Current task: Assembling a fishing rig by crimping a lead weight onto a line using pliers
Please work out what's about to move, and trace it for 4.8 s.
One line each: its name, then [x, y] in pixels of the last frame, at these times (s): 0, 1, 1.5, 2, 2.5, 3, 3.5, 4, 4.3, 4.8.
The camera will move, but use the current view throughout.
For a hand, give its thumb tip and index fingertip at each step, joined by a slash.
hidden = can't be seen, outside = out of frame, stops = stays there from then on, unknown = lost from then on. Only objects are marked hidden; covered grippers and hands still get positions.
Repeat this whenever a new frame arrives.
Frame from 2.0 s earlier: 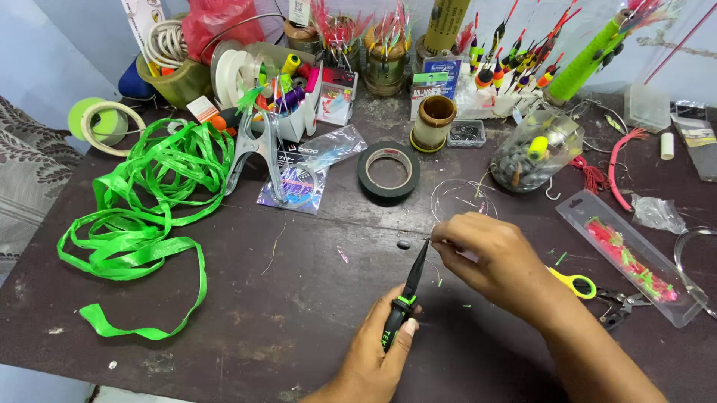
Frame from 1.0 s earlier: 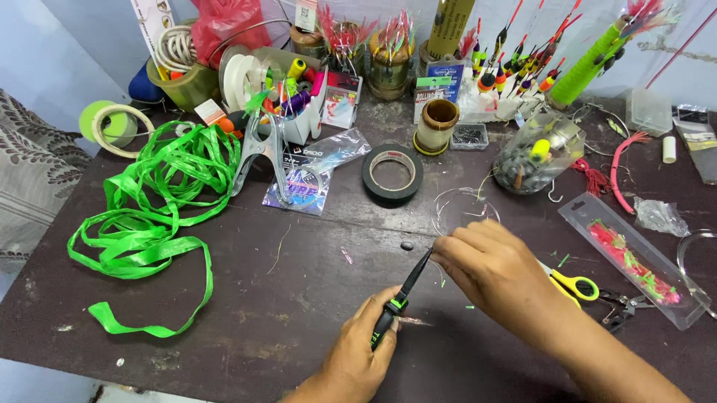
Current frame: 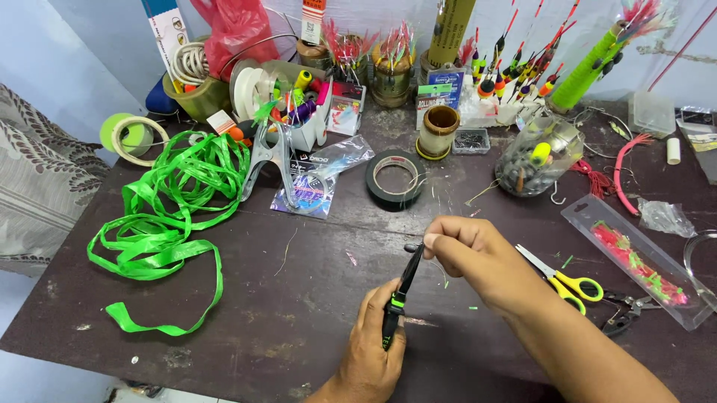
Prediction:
black and green needle-nose pliers: [398, 298] [388, 293] [393, 288] [403, 271] [400, 280] [397, 279] [395, 279] [397, 283] [400, 288] [399, 288]
thin coiled fishing leader wire: [425, 217] [413, 214] [425, 214] [443, 205] [442, 207] [424, 208] [423, 206] [441, 208] [429, 216] [424, 217]
left hand: [400, 321]/[395, 280] [391, 313]/[384, 275] [396, 310]/[392, 271] [401, 297]/[402, 251] [390, 309]/[397, 259] [394, 307]/[396, 263] [391, 309]/[394, 260] [389, 316]/[396, 264] stops
right hand: [427, 238]/[429, 262] [419, 243]/[420, 241] [421, 244]/[422, 233] [444, 218]/[447, 222] [439, 230]/[446, 248] [439, 234]/[437, 235] [435, 233]/[440, 234] [442, 240]/[436, 234] [437, 239]/[443, 254] [439, 234]/[452, 249]

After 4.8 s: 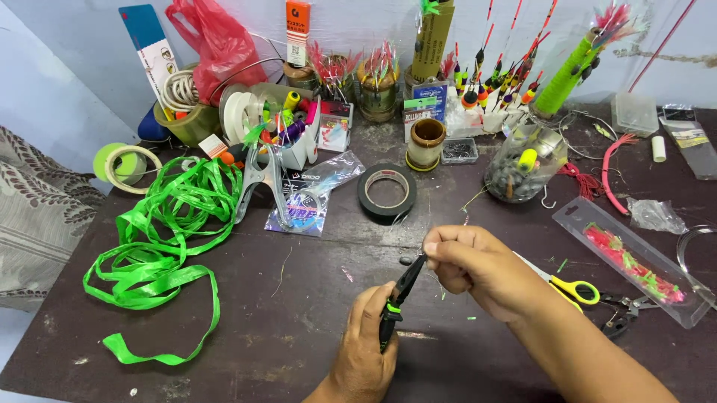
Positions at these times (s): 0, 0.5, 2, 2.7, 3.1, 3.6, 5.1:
right hand: [427, 249]/[441, 263] [426, 248]/[421, 245] [422, 251]/[426, 247] [428, 256]/[435, 261] [429, 251]/[434, 268] [425, 245]/[425, 246] [424, 248]/[431, 264]

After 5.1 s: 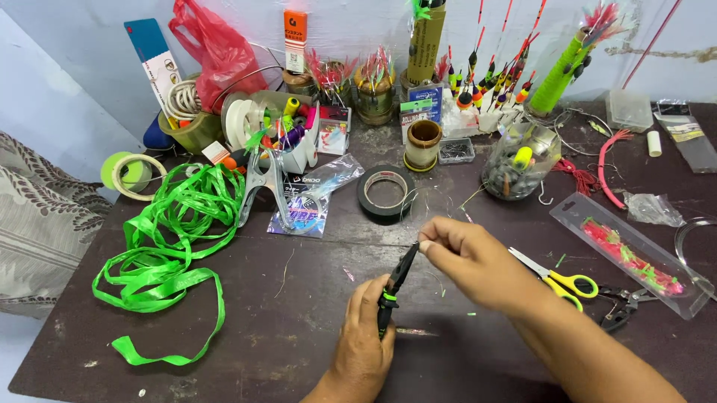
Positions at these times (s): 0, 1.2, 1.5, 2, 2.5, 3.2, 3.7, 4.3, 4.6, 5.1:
thin coiled fishing leader wire: [417, 225] [423, 231] [416, 229] [412, 238] [409, 237] [421, 245] [419, 242] [425, 259] [418, 260] [426, 258]
right hand: [421, 246]/[429, 260] [426, 249]/[423, 247] [422, 252]/[424, 254] [420, 242]/[427, 257] [421, 246]/[414, 238] [423, 246]/[430, 260] [420, 245]/[425, 241] [422, 247]/[436, 260] [422, 256]/[429, 252] [429, 252]/[438, 267]

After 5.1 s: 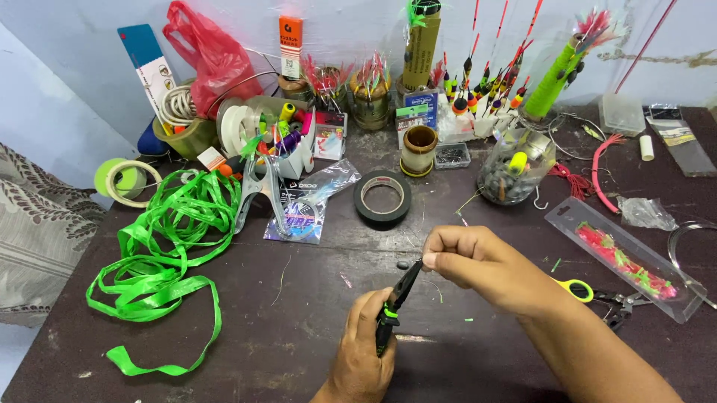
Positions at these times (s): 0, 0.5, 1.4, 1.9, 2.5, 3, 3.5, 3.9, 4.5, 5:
black and green needle-nose pliers: [391, 309] [388, 300] [386, 295] [388, 298] [386, 297] [387, 299] [389, 302] [390, 304] [386, 301] [385, 299]
thin coiled fishing leader wire: [422, 263] [423, 260] [414, 250] [421, 256] [417, 250] [416, 253] [427, 279] [423, 279] [426, 256] [415, 256]
right hand: [425, 258]/[434, 273] [430, 238]/[422, 257] [416, 252]/[419, 247] [423, 254]/[430, 261] [417, 246]/[425, 243] [418, 253]/[426, 257] [428, 260]/[431, 260] [427, 259]/[431, 262] [432, 251]/[422, 242] [418, 262]/[418, 254]

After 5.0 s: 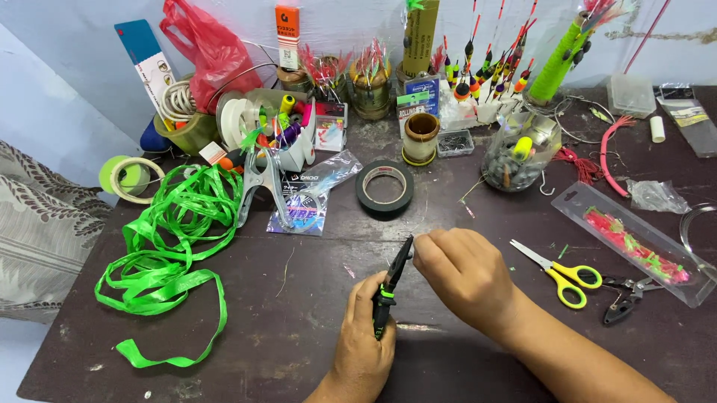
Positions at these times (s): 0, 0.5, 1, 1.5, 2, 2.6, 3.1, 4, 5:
thin coiled fishing leader wire: [416, 245] [416, 242] [418, 247] [418, 250] [417, 273] [418, 246] [414, 244] [419, 245] [413, 270]
right hand: [418, 251]/[417, 243] [417, 247]/[418, 243] [423, 252]/[421, 255] [421, 246]/[436, 251] [421, 256]/[427, 255] [423, 250]/[425, 221] [419, 247]/[420, 238] [427, 253]/[421, 252] [422, 252]/[426, 252]

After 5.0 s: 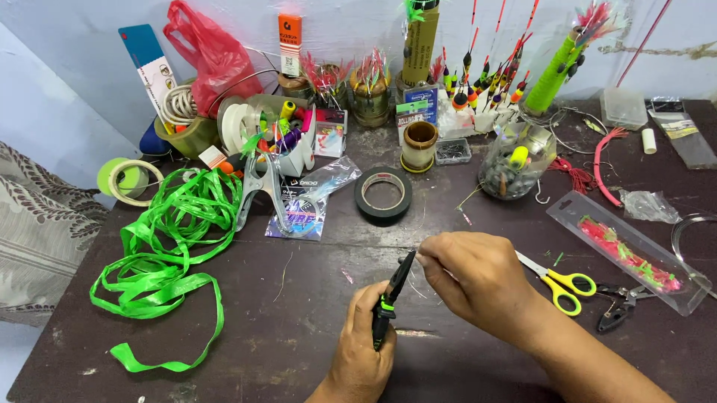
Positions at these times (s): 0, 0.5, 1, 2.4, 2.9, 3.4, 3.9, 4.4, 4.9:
thin coiled fishing leader wire: [411, 275] [422, 264] [411, 251] [409, 318] [417, 310] [418, 261] [412, 282] stops
left hand: [385, 329]/[385, 283] [385, 327]/[385, 286] [382, 321]/[380, 278] [380, 320]/[377, 279] [389, 317]/[382, 281] [407, 325]/[384, 283] [398, 320]/[386, 284] stops
right hand: [421, 257]/[425, 258] [425, 246]/[436, 271] [420, 256]/[424, 241] [422, 252]/[421, 239] [417, 251]/[422, 251] [421, 251]/[426, 254] [422, 256]/[428, 258] [418, 250]/[418, 243] [422, 253]/[416, 244]

